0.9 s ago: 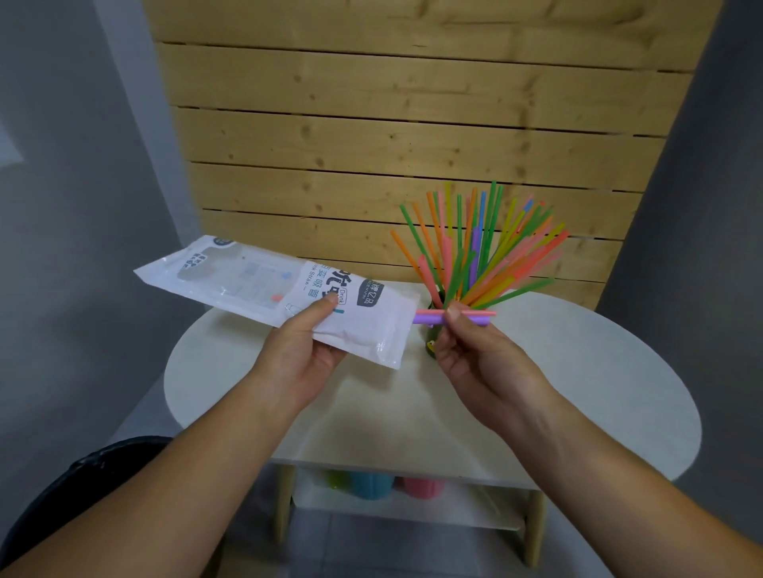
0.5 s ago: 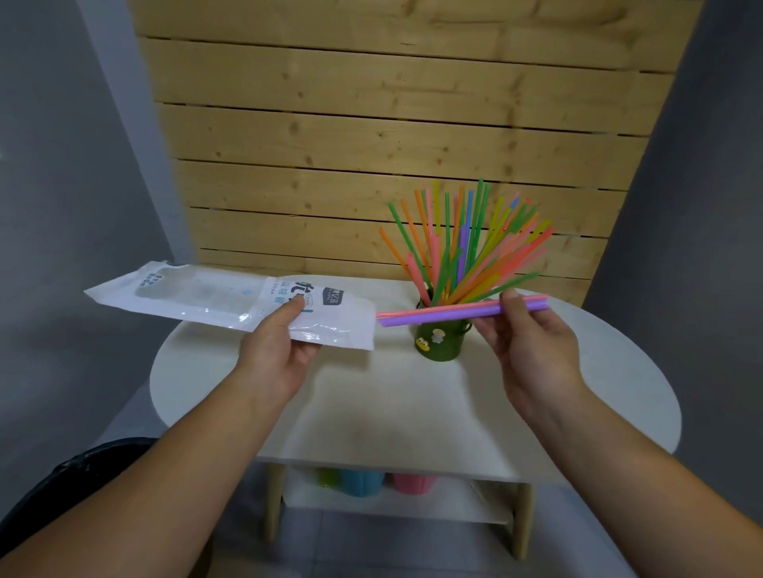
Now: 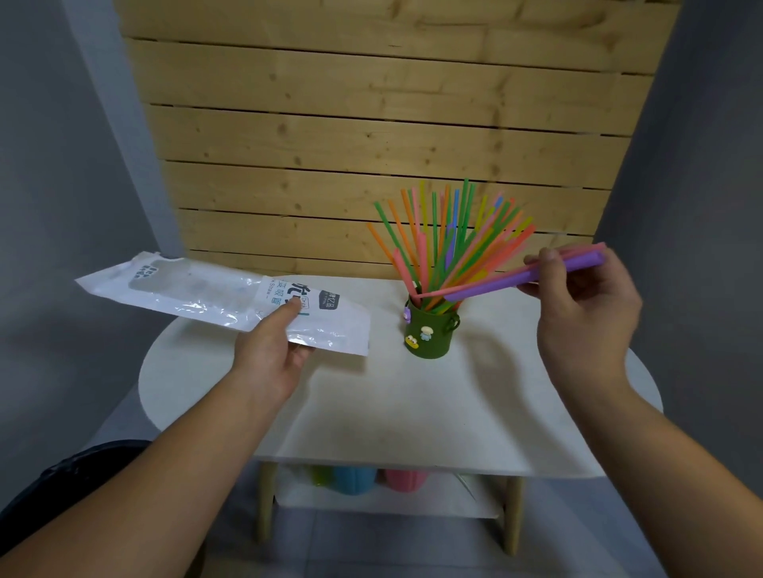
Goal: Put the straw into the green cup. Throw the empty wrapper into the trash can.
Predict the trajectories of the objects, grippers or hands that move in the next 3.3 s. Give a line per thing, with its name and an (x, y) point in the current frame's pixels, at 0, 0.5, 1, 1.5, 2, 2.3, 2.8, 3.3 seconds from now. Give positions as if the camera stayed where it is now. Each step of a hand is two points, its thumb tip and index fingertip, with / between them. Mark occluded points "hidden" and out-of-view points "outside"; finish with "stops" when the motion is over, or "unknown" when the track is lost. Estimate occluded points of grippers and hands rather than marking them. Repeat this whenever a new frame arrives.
white plastic straw wrapper: (232, 300) (238, 298) (241, 300) (241, 300) (251, 309) (286, 350) (129, 498) outside
bunch of purple and pink straws: (515, 275) (476, 277) (442, 283) (434, 286) (437, 286) (437, 286) (437, 286) hidden
left hand: (307, 303)/(297, 293) (311, 304)/(300, 292) (311, 305)/(302, 293) (310, 303)/(303, 291) (308, 307)/(305, 292) (319, 365)/(325, 343) (95, 501)/(122, 484) outside
right hand: (551, 250)/(548, 260) (487, 257)/(490, 255) (435, 268)/(445, 277) (420, 275)/(434, 277) (456, 290)/(471, 325) (391, 341)/(369, 374) (247, 474)/(251, 487) (122, 498)/(144, 519)

